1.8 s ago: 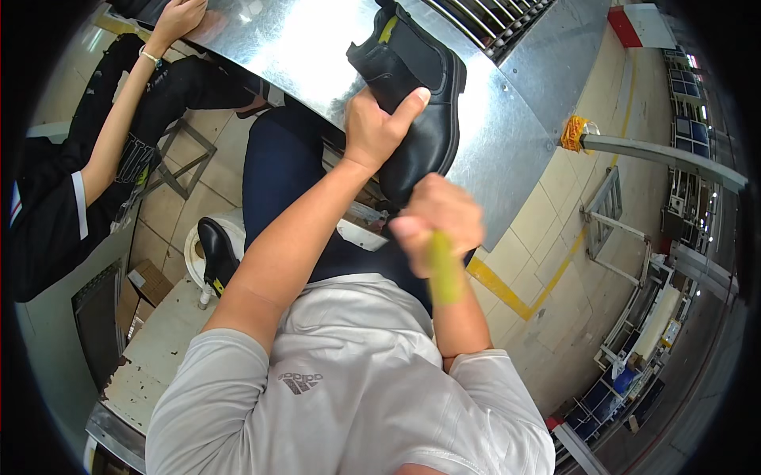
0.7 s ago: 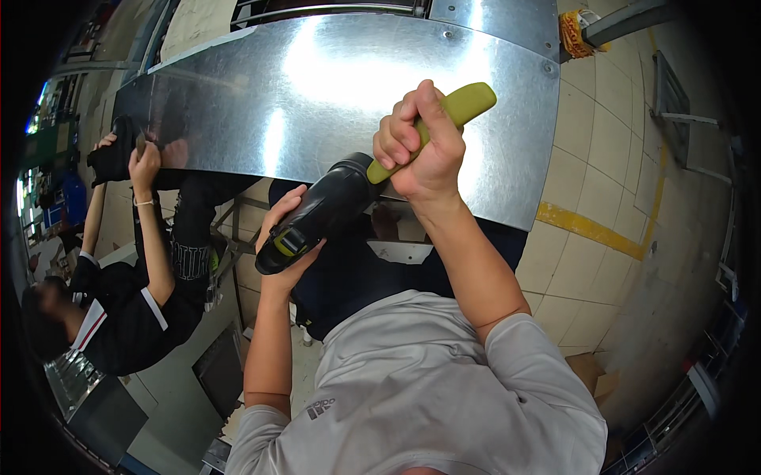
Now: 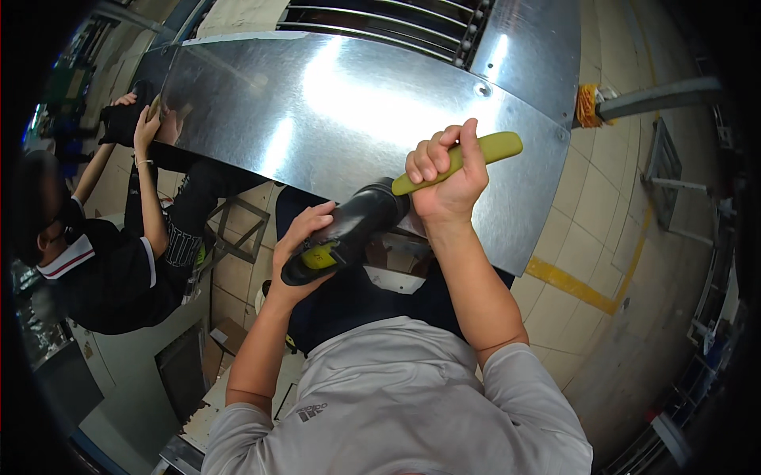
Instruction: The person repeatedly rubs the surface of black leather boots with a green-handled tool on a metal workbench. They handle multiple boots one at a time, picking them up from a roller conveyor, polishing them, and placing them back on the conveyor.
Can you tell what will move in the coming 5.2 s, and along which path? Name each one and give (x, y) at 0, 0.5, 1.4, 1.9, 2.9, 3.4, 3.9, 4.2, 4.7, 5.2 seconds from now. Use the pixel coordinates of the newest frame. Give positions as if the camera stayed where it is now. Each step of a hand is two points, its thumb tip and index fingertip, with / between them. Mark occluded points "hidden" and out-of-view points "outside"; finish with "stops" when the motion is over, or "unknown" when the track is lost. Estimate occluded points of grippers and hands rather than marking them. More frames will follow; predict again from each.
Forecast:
black leather ankle boot: (347, 230) (354, 210) (377, 186) (397, 174) (394, 147) (398, 161) (394, 170) (401, 174) (403, 166) (400, 167)
green-handled rubbing tool: (458, 163) (469, 144) (494, 152) (537, 182) (544, 138) (526, 149) (502, 119) (440, 83) (522, 125) (522, 169)
left hand: (343, 258)/(330, 217) (352, 235)/(337, 192) (369, 213)/(371, 161) (383, 217)/(401, 177) (375, 184)/(391, 133) (379, 192)/(388, 151) (390, 204)/(388, 171) (387, 199)/(392, 164) (382, 193)/(392, 151) (381, 200)/(389, 165)
right hand: (479, 122)/(453, 145) (461, 104)/(449, 135) (507, 117)/(482, 138) (543, 154)/(517, 170) (555, 103)/(539, 120) (524, 115)/(503, 115) (469, 98)/(456, 109) (403, 89)/(397, 105) (503, 122)/(484, 141) (512, 146)/(498, 162)

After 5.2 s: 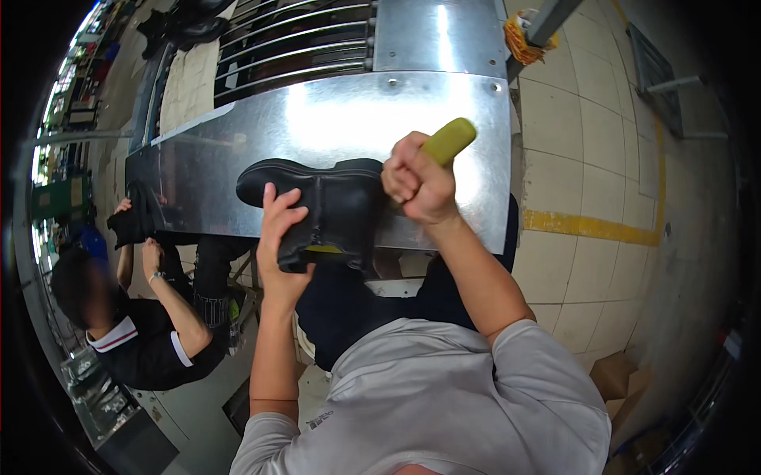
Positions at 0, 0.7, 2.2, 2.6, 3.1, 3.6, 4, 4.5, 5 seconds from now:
black leather ankle boot: (321, 204) (322, 211) (275, 179) (287, 182) (292, 203) (290, 205) (290, 208) (277, 212) (275, 210)
green-handled rubbing tool: (433, 157) (268, 129) (440, 138) (426, 181) (420, 157) (413, 144) (412, 144) (388, 167) (375, 151)
left hand: (319, 237)/(305, 211) (350, 252)/(331, 230) (233, 169)/(237, 176) (203, 182)/(224, 151) (360, 234)/(327, 197) (367, 194)/(341, 147) (374, 195)/(343, 147) (359, 229)/(343, 179) (360, 222)/(342, 201)
right hand: (409, 139)/(405, 161) (242, 139)/(263, 147) (409, 101)/(401, 111) (398, 160)/(395, 147) (424, 118)/(415, 125) (409, 108)/(405, 120) (404, 106)/(402, 120) (371, 133)/(372, 146) (354, 124)/(356, 141)

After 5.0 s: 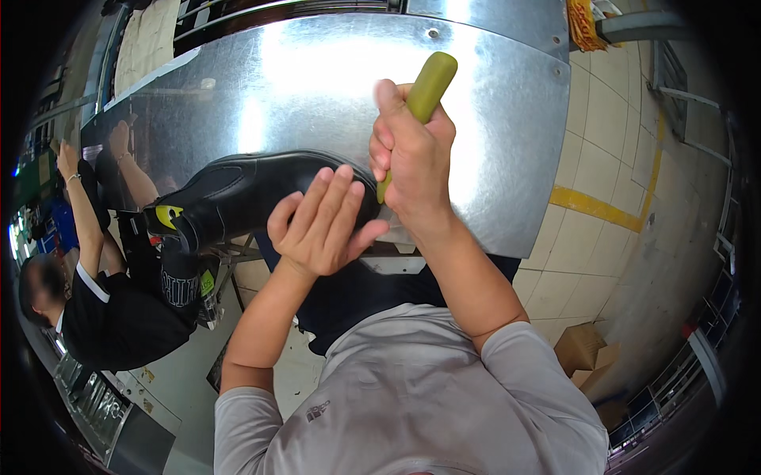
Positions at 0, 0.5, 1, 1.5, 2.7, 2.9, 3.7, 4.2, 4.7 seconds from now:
black leather ankle boot: (259, 196) (254, 195) (260, 187) (248, 202) (280, 281) (281, 280) (281, 277) (285, 301) (310, 275)
green-handled rubbing tool: (414, 125) (385, 117) (305, 79) (410, 125) (406, 247) (405, 250) (395, 254) (409, 254) (453, 230)
left hand: (379, 214)/(354, 184) (377, 232)/(348, 230) (374, 203)/(353, 222) (199, 219)/(150, 194) (226, 286)/(244, 264) (241, 288)/(246, 268) (270, 322)/(249, 312) (282, 350)/(259, 341) (275, 327)/(272, 327)
right hand: (388, 83)/(384, 105) (351, 91)/(358, 114) (264, 62)/(280, 75) (346, 111)/(357, 95) (386, 225)/(363, 191) (381, 231)/(358, 187) (355, 276)/(346, 179) (385, 269)/(371, 179) (428, 227)/(433, 146)

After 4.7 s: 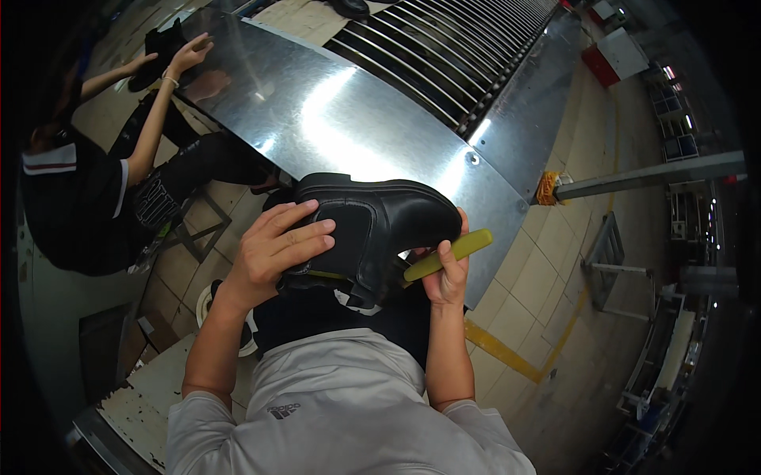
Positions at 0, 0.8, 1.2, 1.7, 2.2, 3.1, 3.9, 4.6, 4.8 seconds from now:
black leather ankle boot: (363, 232) (368, 184) (356, 188) (372, 174) (373, 168) (374, 169) (367, 176) (343, 218) (343, 234)
green-handled rubbing tool: (448, 255) (439, 244) (427, 263) (482, 203) (469, 172) (438, 116) (481, 192) stops
left hand: (308, 252)/(330, 238) (309, 170)/(328, 134) (371, 195)/(356, 179) (389, 173)/(377, 161) (396, 179)/(387, 167) (394, 180)/(384, 165) (367, 178)/(354, 156) (359, 259)/(336, 207) (358, 270)/(323, 213)
right hand: (442, 242)/(455, 209) (416, 243)/(445, 222) (415, 253)/(435, 237) (482, 173)/(480, 177) (453, 151)/(463, 153) (421, 102)/(430, 100) (479, 173)/(479, 172) stops

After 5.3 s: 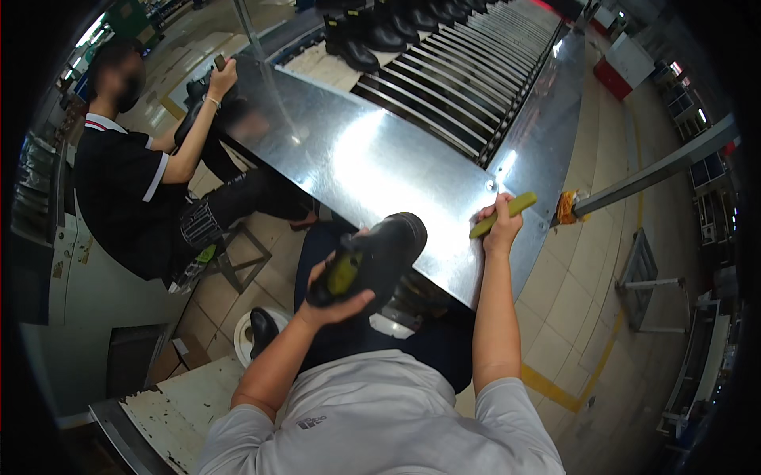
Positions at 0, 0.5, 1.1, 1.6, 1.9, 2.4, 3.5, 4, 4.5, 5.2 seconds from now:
black leather ankle boot: (369, 261) (371, 272) (357, 277) (354, 272) (394, 274) (405, 275) (388, 277) (386, 284) (387, 291) (395, 278)
green-handled rubbing tool: (503, 215) (489, 218) (457, 223) (459, 220) (474, 263) (500, 263) (486, 261) (479, 283) (473, 276) (486, 272)
left hand: (372, 292)/(361, 247) (378, 303)/(368, 251) (360, 304)/(353, 255) (359, 295)/(353, 260) (389, 304)/(383, 260) (411, 306)/(404, 252) (387, 307)/(386, 270) (384, 308)/(381, 260) (371, 301)/(381, 267) (380, 289)/(400, 255)
right hand: (502, 195)/(501, 197) (491, 199)/(480, 195) (456, 206)/(436, 219) (461, 208)/(440, 218) (460, 244)/(446, 235) (479, 253)/(466, 232) (454, 250)/(449, 235) (448, 267)/(448, 241) (444, 268)/(441, 242) (455, 258)/(451, 237)

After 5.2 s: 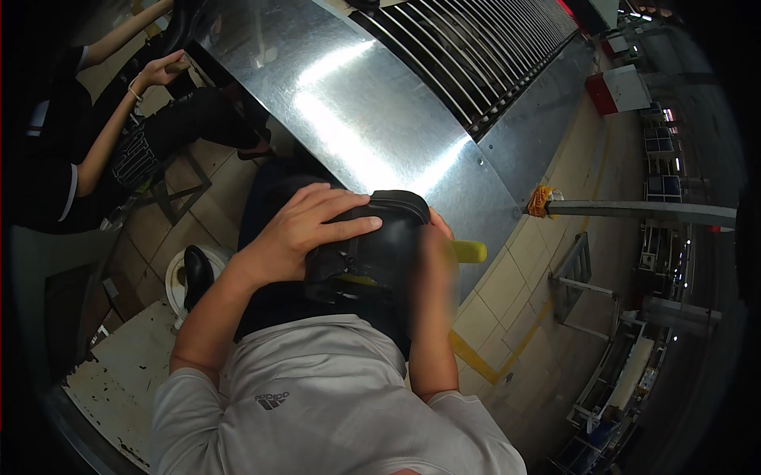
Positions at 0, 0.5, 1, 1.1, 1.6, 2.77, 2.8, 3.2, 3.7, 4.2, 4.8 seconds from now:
black leather ankle boot: (363, 243) (383, 135) hidden hidden hidden hidden hidden hidden hidden hidden hidden
green-handled rubbing tool: (460, 252) (424, 207) (334, 199) (363, 126) (378, 124) (400, 147) (401, 148) (407, 141) (482, 181) (514, 168) (490, 163)
black leather ankle boot: outside outside outside outside outside outside outside (384, 6) (409, 188) (413, 186) (417, 179)
left hand: (346, 256)/(380, 223) (375, 258)/(387, 170) unknown
right hand: (432, 231)/(427, 204) (420, 190)/(399, 167) (311, 204)/(294, 189) (342, 141)/(337, 127) (372, 132)/(374, 114) (402, 151)/(420, 128) (402, 152)/(420, 129) (407, 144)/(427, 126) (483, 158)/(481, 159) (539, 147)/(522, 143) (501, 138)/(482, 149)

